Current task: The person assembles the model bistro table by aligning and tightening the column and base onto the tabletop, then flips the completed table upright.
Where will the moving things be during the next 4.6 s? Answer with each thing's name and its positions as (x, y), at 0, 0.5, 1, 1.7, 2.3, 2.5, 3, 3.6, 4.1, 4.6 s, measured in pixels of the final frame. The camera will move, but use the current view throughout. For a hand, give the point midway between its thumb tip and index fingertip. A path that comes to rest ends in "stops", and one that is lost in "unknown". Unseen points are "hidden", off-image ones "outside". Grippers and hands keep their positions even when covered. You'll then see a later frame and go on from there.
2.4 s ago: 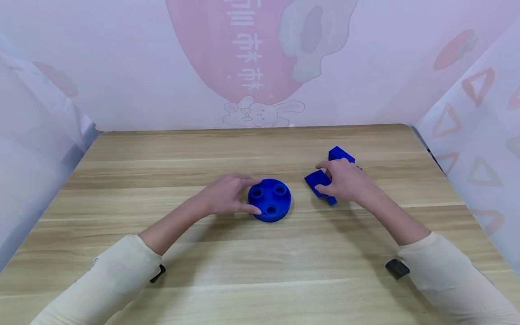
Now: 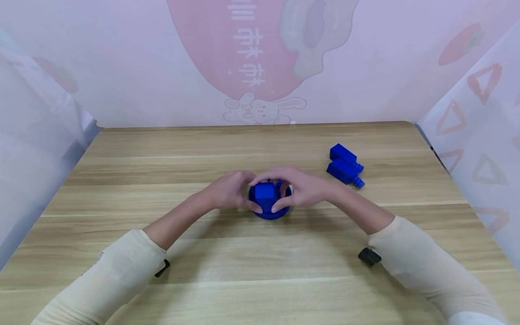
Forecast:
blue threaded table leg: (266, 195) (269, 195) (271, 193) (276, 194) (279, 197) (279, 197) (275, 201) (273, 204) (266, 197) (265, 198)
right hand: (252, 197) (257, 189) (267, 195) (262, 195) (263, 199) (265, 199) (266, 205) (261, 208) (253, 202) (255, 196)

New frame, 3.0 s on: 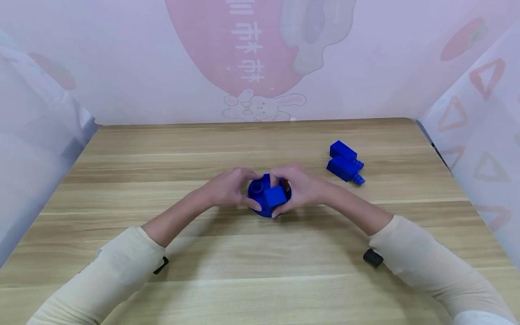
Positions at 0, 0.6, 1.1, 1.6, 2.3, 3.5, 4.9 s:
blue threaded table leg: (275, 199) (273, 201) (266, 195) (265, 196) (273, 191) (277, 197) (273, 201)
right hand: (266, 203) (260, 206) (252, 200) (254, 193) (257, 193) (265, 200) (264, 202)

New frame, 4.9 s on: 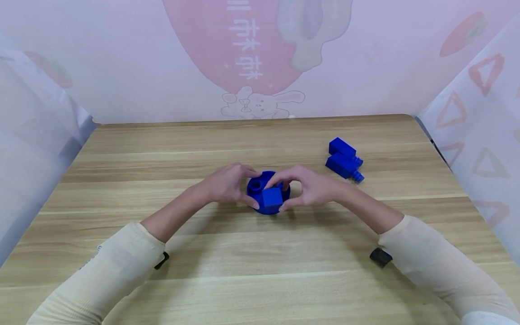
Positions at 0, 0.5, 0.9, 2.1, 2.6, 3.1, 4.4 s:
blue threaded table leg: (272, 199) (272, 200) (272, 199) (272, 199) (272, 200) (272, 199) (260, 194)
right hand: (263, 199) (265, 201) (264, 201) (265, 201) (265, 202) (270, 196) (321, 159)

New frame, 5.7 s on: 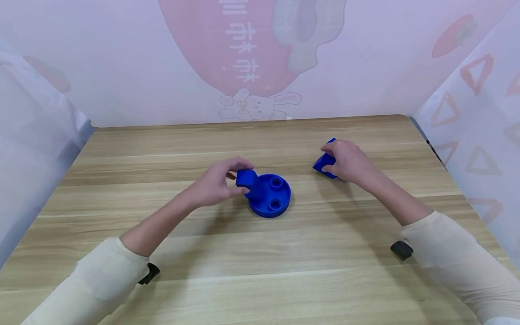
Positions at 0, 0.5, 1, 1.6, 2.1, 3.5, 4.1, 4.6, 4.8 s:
blue threaded table leg: (327, 166) (312, 160) (291, 171) (275, 194) (275, 202) (266, 203) (265, 198) (266, 197) (269, 195)
right hand: (313, 160) (300, 154) (281, 168) (265, 192) (265, 203) (257, 201) (254, 198) (255, 195) (256, 193)

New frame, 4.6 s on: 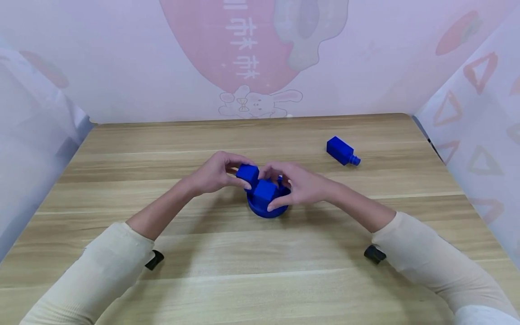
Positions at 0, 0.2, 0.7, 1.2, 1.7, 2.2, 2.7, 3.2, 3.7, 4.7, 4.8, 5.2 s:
blue threaded table leg: (266, 195) (268, 193) (270, 192) (272, 193) (278, 197) (276, 201) (275, 202) stops
right hand: (254, 193) (255, 191) (258, 188) (261, 190) (267, 199) (267, 201) (259, 206) stops

